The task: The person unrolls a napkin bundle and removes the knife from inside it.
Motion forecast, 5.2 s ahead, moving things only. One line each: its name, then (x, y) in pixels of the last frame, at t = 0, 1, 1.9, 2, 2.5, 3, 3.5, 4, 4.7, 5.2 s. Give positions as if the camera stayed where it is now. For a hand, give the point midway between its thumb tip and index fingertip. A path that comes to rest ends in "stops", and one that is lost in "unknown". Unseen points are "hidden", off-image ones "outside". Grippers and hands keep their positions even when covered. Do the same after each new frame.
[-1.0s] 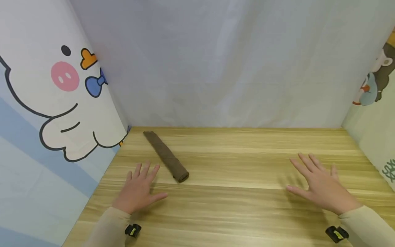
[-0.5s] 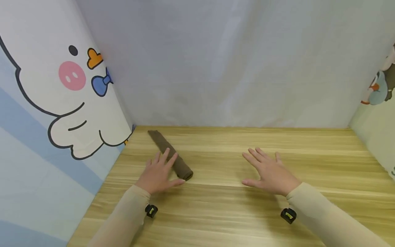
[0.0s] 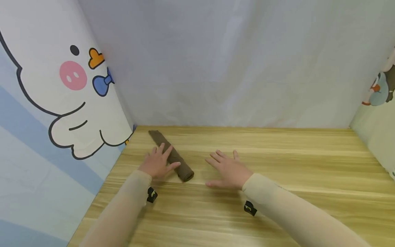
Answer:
brown rolled napkin bundle: (172, 156) (172, 156) (172, 156) (172, 156) (172, 155) (172, 156) (175, 156) (179, 160) (189, 166) (189, 167)
left hand: (175, 152) (165, 141) (170, 142) (170, 143) (170, 143) (170, 144) (172, 144) (178, 148) unknown
right hand: (202, 167) (185, 165) (178, 166) (178, 166) (178, 166) (178, 167) (181, 168) (185, 173) (194, 181) (194, 182)

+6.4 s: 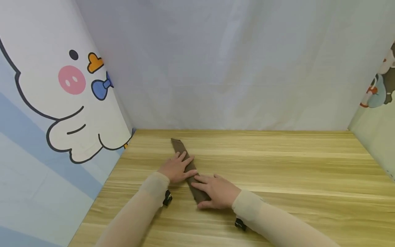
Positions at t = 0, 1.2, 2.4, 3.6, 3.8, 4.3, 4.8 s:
brown rolled napkin bundle: (191, 172) (214, 177) (222, 182) (228, 181) stops
left hand: (193, 161) (217, 168) (219, 174) unknown
right hand: (192, 190) (212, 199) (225, 197) (226, 198) (226, 198) (229, 195) (231, 194)

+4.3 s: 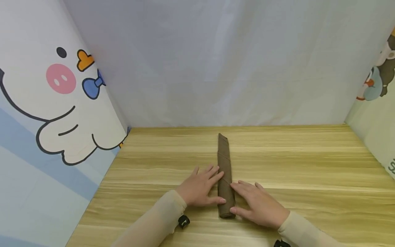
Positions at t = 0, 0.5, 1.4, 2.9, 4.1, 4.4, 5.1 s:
left hand: (221, 182) (222, 192) (223, 192) (222, 192) (223, 194) stops

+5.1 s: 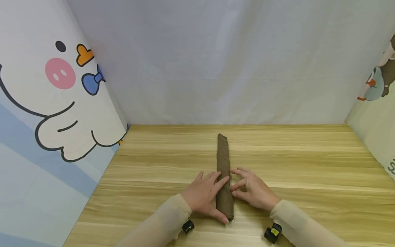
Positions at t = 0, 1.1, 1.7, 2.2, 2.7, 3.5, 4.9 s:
left hand: (225, 193) (226, 193) (226, 193) (226, 193) (230, 195) (234, 197) (206, 187)
right hand: (227, 189) (232, 189) (236, 197) (237, 196) (237, 194) (239, 194) (218, 187)

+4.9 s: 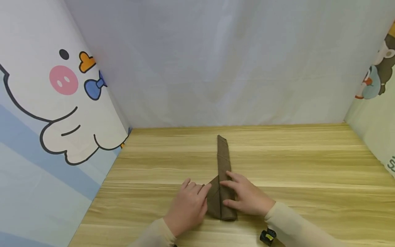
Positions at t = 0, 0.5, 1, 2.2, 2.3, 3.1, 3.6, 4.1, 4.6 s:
brown rolled napkin bundle: (225, 182) (223, 184) (223, 183) (199, 182) stops
left hand: (205, 188) (197, 194) (205, 196) (177, 195) (176, 195) (172, 197) stops
right hand: (218, 188) (218, 189) (216, 189) (192, 187) (192, 187) (188, 188) (187, 187) (186, 191) (192, 191)

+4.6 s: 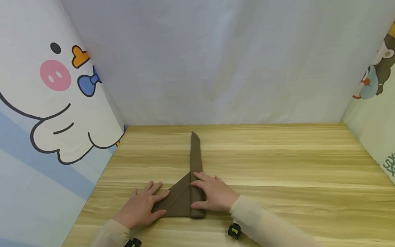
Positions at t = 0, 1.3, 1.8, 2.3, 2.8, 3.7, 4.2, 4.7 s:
brown rolled napkin bundle: (193, 182) (197, 182) (193, 181) (194, 182) (196, 181) (203, 181) stops
right hand: (189, 190) (194, 189) (181, 187) (184, 188) (189, 187) unknown

